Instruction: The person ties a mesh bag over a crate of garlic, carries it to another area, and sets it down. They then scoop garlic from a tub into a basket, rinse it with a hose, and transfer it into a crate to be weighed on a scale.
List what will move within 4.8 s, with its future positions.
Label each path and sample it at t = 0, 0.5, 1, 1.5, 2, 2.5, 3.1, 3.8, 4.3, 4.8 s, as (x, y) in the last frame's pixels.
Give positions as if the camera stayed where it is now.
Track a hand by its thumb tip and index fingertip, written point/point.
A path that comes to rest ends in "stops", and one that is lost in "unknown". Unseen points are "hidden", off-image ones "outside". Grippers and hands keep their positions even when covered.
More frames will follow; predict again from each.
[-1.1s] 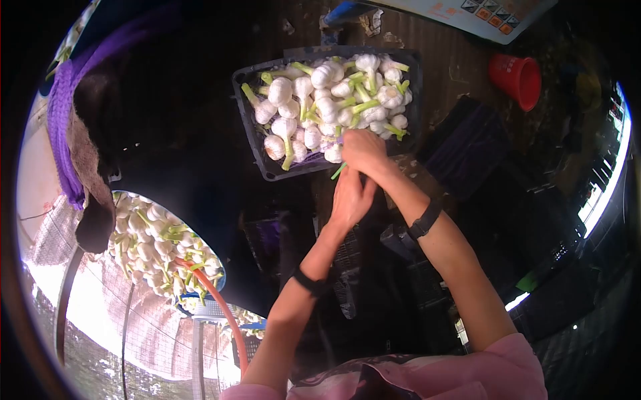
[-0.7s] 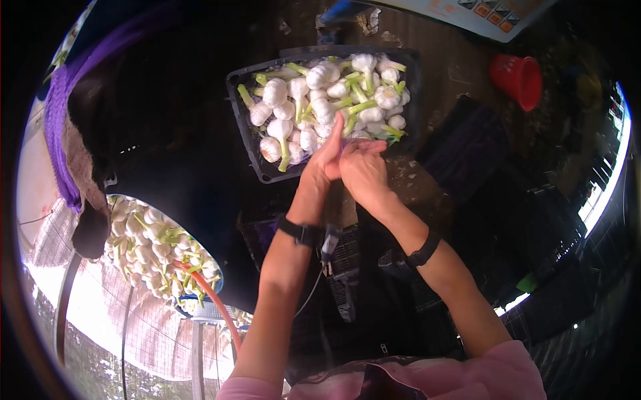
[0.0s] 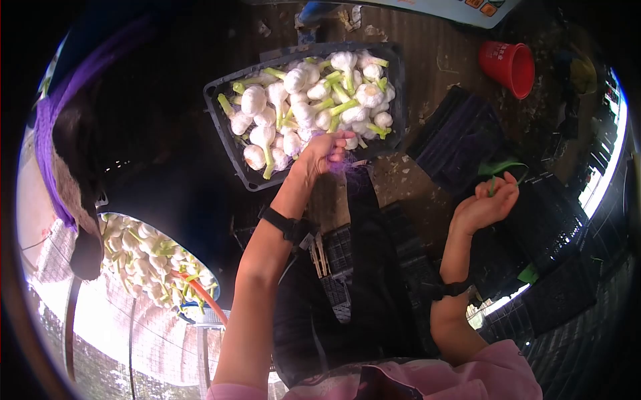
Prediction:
green plastic string: (498, 168) (371, 101) (363, 143) (310, 144) (313, 142) (345, 126) (305, 154) (351, 146) (301, 183) (335, 150)
purple mesh bag: (343, 163) (333, 171) (331, 171) (348, 167) (354, 159) (323, 154) (321, 153) (342, 181) (340, 170) (344, 176)
left hand: (343, 131)/(353, 138) (344, 130)/(351, 140) (344, 131)/(346, 142) (337, 125)/(346, 138) (335, 125)/(344, 133) (340, 143)/(344, 160) (322, 139)/(340, 145) (335, 141)/(341, 151) (323, 154)/(337, 154) (332, 150)/(338, 151)
right hand: (508, 179)/(500, 171) (355, 139)/(353, 135) (359, 116)/(360, 126) (345, 194)/(342, 194) (322, 173)/(312, 170) (338, 68)/(338, 81) (357, 164)/(348, 160) (373, 152)/(367, 158) (353, 174)/(346, 175) (360, 158)/(358, 163)

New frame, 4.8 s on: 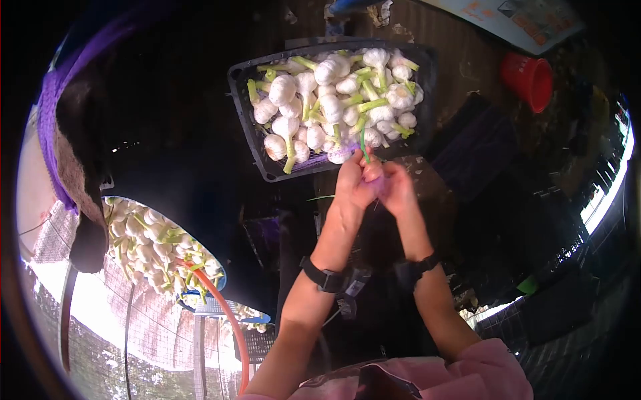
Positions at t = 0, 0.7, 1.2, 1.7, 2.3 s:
green plastic string: (364, 148) (347, 167) (390, 151) (370, 136) (380, 122)
purple mesh bag: (371, 175) (378, 172) (361, 154) (352, 145) (356, 150)
right hand: (387, 158)/(386, 163) (364, 163)/(356, 169) (398, 147)/(389, 145) (368, 142)/(366, 135) (370, 139)/(369, 133)

